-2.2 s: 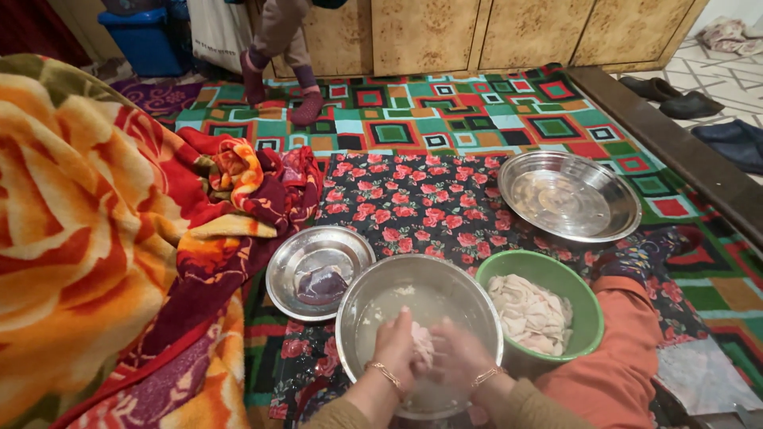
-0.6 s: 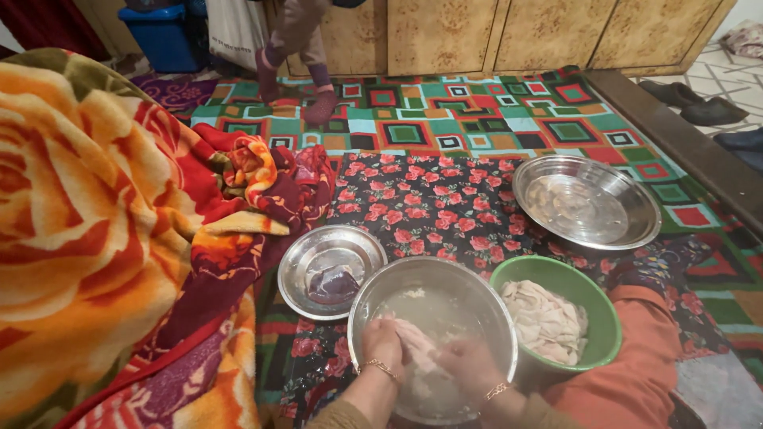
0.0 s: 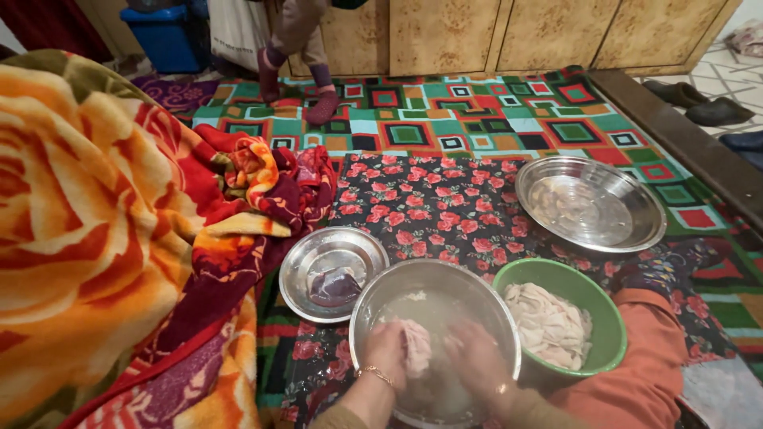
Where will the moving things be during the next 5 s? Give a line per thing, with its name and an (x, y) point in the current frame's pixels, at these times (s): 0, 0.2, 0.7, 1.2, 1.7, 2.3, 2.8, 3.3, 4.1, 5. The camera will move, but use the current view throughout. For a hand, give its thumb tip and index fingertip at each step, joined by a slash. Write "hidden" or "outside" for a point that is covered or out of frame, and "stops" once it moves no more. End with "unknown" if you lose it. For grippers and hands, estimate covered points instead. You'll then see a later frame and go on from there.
pale pink piece of raw meat: (415, 346) (420, 349) (434, 359) (439, 356) (444, 353) hidden hidden hidden hidden hidden
small pale scrap of raw meat: hidden hidden hidden hidden hidden hidden hidden (456, 325) (456, 345) (543, 285)
left hand: (401, 321)/(405, 323) (419, 316)/(430, 332) (421, 313)/(440, 338) (420, 316)/(443, 337) (427, 305)/(450, 335) (390, 326)/(390, 332) (404, 327)/(402, 328) (446, 308)/(452, 327) (459, 357)/(457, 366) (389, 312)/(394, 303)
right hand: (449, 346)/(445, 325) (430, 340)/(423, 333) (439, 315)/(438, 327) (425, 329)/(431, 350) (478, 312)/(470, 315) (550, 281)/(553, 291) (518, 301)/(523, 315) (455, 327)/(455, 326) (459, 358)/(465, 369) (534, 282)/(543, 273)

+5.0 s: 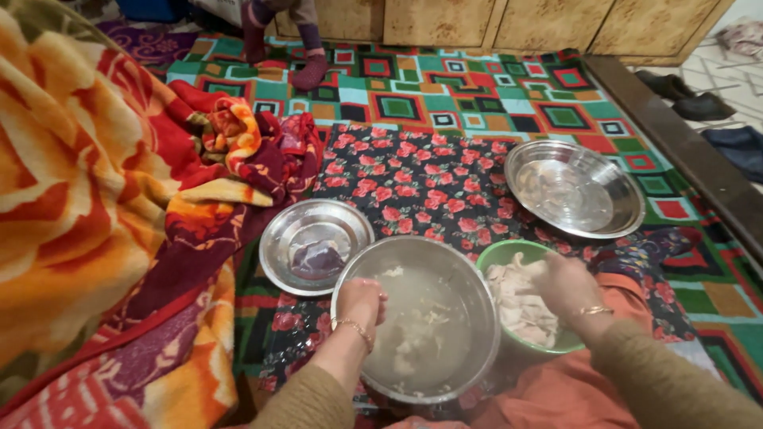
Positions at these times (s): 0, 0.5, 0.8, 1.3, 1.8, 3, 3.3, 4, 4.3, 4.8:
left hand: (374, 293)/(380, 285) (367, 294)/(370, 288) (367, 300)/(373, 292) (415, 289)/(423, 303) (379, 300)/(385, 307) (352, 301)/(344, 300) (349, 305)/(350, 296) (350, 302)/(348, 304) (336, 290)/(332, 291) (357, 277)/(353, 267)
right hand: (521, 269)/(530, 260) (408, 365)/(393, 346) (415, 355)/(417, 330) (423, 323)/(415, 312) (435, 338)/(419, 337) (444, 310)/(430, 289) (461, 340)/(461, 323) (429, 345)/(429, 338) (453, 304)/(448, 306) (424, 289)/(408, 287)

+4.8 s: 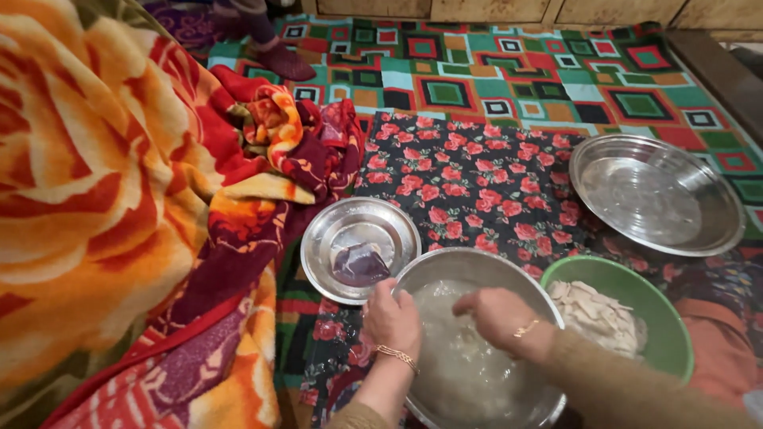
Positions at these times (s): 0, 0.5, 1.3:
large steel washing bowl: (475, 341) (478, 351) (459, 341)
left hand: (401, 295)/(397, 282) (449, 291)/(445, 278) (492, 264)/(429, 279)
right hand: (475, 314)/(456, 308) (504, 353)/(497, 347) (507, 406)/(502, 402)

